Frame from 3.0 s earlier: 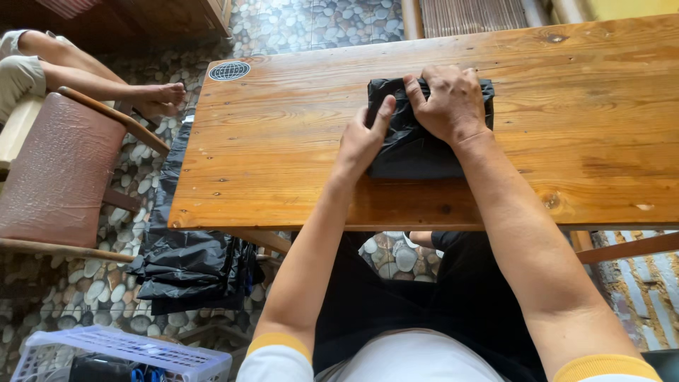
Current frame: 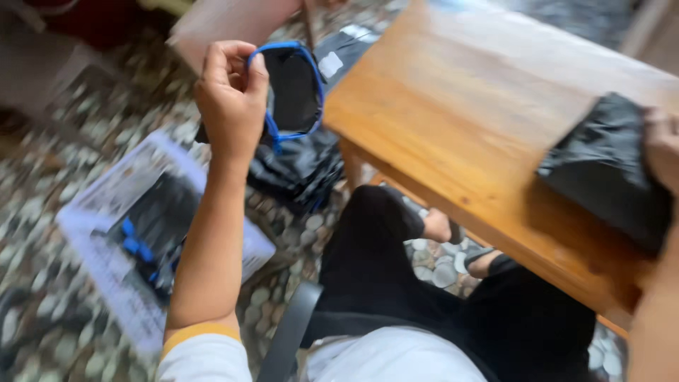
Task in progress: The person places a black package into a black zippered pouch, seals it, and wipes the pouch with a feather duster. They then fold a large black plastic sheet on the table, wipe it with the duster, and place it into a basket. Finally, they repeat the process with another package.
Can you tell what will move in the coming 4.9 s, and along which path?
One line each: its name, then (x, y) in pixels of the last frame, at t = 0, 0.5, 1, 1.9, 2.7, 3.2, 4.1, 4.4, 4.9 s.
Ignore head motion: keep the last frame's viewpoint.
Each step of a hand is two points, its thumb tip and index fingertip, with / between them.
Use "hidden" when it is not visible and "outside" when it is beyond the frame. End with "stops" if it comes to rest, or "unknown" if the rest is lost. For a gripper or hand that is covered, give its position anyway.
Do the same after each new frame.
folded black plastic package: (610, 170) outside (677, 202) outside outside outside (651, 188) (648, 191) (646, 192)
black pouch with blue zipper: (289, 91) (489, 112) (475, 119) (568, 124) (531, 124) (567, 145) (516, 149) (501, 145) (523, 136)
left hand: (258, 60)/(254, 58) (577, 127)/(548, 122) (561, 115)/(546, 88) (563, 185)/(555, 155) (604, 149)/(592, 128) (659, 116)/(628, 116) (614, 108)/(599, 104) (603, 107)/(593, 93) (614, 95)/(610, 102)
right hand: (657, 108)/(660, 149) outside outside outside outside outside (671, 144)/outside (657, 146)/outside (661, 145)/outside

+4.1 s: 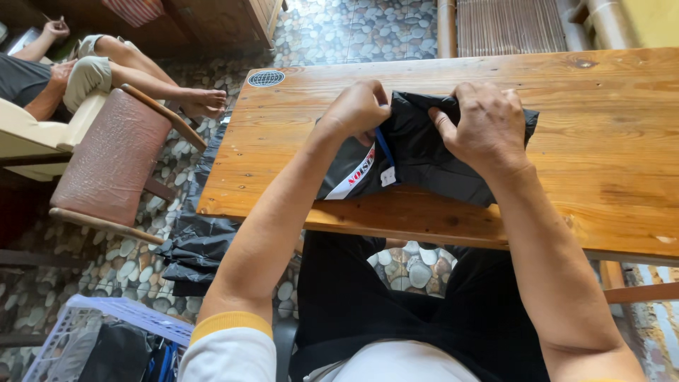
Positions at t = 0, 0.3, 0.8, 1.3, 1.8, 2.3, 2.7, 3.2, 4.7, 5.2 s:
folded black plastic package: (446, 149) (444, 152) (440, 155) (436, 157) (445, 156) (437, 140) (429, 145) (428, 151) (459, 143) (461, 160)
black pouch with blue zipper: (352, 164) (344, 166) (348, 154) (352, 153) (339, 98) (343, 77) (331, 107) (335, 110) (433, 53) (449, 68)
left hand: (389, 109)/(386, 108) (385, 110)/(381, 101) (380, 102)/(387, 105) (394, 101)/(395, 110) (415, 98)/(420, 74) (401, 99)/(400, 80) (392, 124)/(396, 101) (396, 132)/(398, 115) (427, 120)/(405, 89) (440, 141)/(411, 98)
right hand: (434, 116)/(456, 102) (426, 121)/(445, 107) (424, 121)/(442, 111) (417, 125)/(432, 113) (428, 114)/(437, 76) (430, 104)/(446, 92) (408, 125)/(418, 111) (415, 141)/(419, 113) (488, 93)/(508, 67) (525, 121)/(534, 99)

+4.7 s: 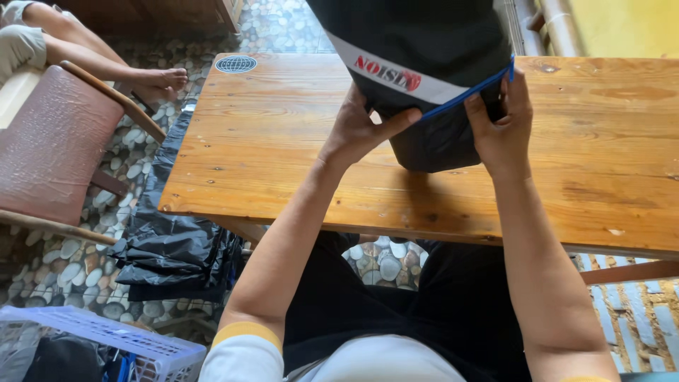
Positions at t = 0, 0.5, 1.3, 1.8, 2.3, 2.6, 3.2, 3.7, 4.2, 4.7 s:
folded black plastic package: (441, 140) (441, 157) (434, 163) (479, 150) (458, 164) (454, 168) (437, 159) (431, 158) (426, 171) hidden
black pouch with blue zipper: (419, 48) (432, 64) (427, 65) (387, 71) (360, 106) (375, 77) (437, 55) (439, 74) (449, 106) (446, 117)
left hand: (412, 116)/(389, 83) (423, 137)/(396, 92) (417, 145)/(396, 102) (373, 115)/(338, 89) (428, 165)/(424, 135) (466, 161)/(477, 95) (413, 131)/(401, 89) (412, 140)/(399, 106) (410, 161)/(403, 116) (405, 171)/(397, 132)
right hand: (471, 92)/(491, 67) (499, 120)/(509, 99) (446, 160)/(457, 132) (482, 149)/(495, 124) (461, 170)/(464, 134) (451, 155)/(467, 113) (456, 133)/(478, 110) (451, 139)/(471, 107) (449, 170)/(457, 140) (452, 172)/(458, 147)

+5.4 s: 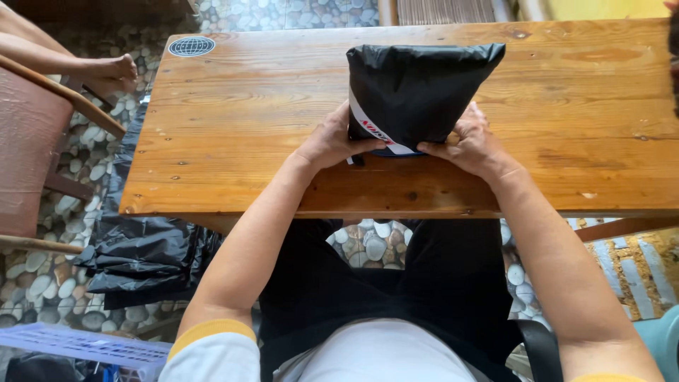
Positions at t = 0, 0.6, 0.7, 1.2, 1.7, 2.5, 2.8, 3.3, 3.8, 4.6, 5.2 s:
black pouch with blue zipper: (416, 98) (403, 62) (395, 48) (374, 57) (383, 76) (428, 119) (426, 117) (424, 115) (427, 117) (423, 108) (424, 109)
left hand: (389, 148)/(374, 111) (385, 115)/(372, 108) (387, 102)/(376, 99) (390, 100)/(380, 103) (413, 126)/(415, 126) (410, 104)/(412, 75) (409, 90)/(409, 80) (412, 75)/(404, 67) (412, 81)/(416, 64) (410, 72)/(407, 65) (404, 91)/(405, 65)
right hand: (421, 149)/(428, 133) (425, 122)/(431, 108) (436, 101)/(441, 91) (408, 107)/(432, 88) (429, 77)/(441, 59) (449, 109)/(451, 70) (450, 107)/(450, 59) (449, 101)/(445, 72) (440, 120)/(444, 90) (450, 93)/(456, 55) (451, 87)/(446, 73)

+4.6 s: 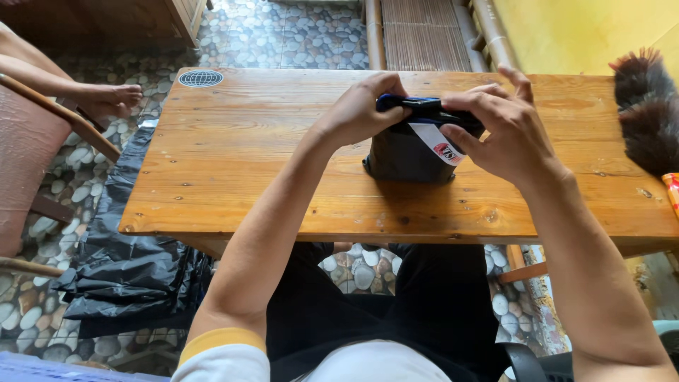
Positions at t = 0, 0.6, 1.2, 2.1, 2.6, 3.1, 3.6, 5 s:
left hand: (407, 109)/(403, 103) (402, 125)/(403, 103) (408, 110)/(396, 104) (411, 120)/(397, 120) (404, 126)/(397, 112) (402, 119)/(396, 120) (398, 120)/(389, 97) (427, 120)/(424, 111)
right hand: (441, 128)/(447, 97) (442, 124)/(438, 112) (436, 135)/(437, 112) (439, 134)/(428, 120) (432, 133)/(426, 121) (431, 131)/(425, 112) (428, 130)/(427, 125) (433, 128)/(446, 105)

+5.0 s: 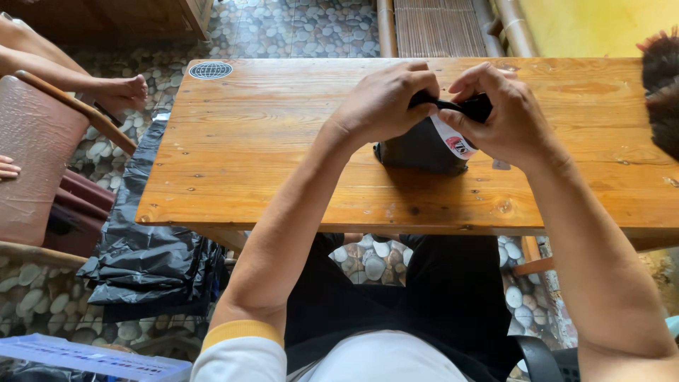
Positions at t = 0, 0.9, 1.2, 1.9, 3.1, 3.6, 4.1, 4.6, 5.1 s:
black pouch with blue zipper: (426, 136) (433, 130) (433, 132) (432, 134) (423, 127) (426, 125) (401, 156) (385, 173) (387, 168)
left hand: (436, 108)/(433, 99) (430, 100)/(433, 95) (433, 102)/(440, 89) (448, 109)/(437, 106) (423, 109)/(420, 113) (435, 93)/(420, 56) (447, 146)/(446, 116) (424, 158)/(428, 141) (423, 159)/(426, 146)
right hand: (442, 116)/(456, 92) (472, 112)/(468, 103) (475, 112)/(472, 110) (477, 107)/(479, 107) (440, 133)/(447, 76) (448, 126)/(451, 117) (438, 153)/(439, 163) (434, 163)/(440, 175) (437, 131)/(429, 119)

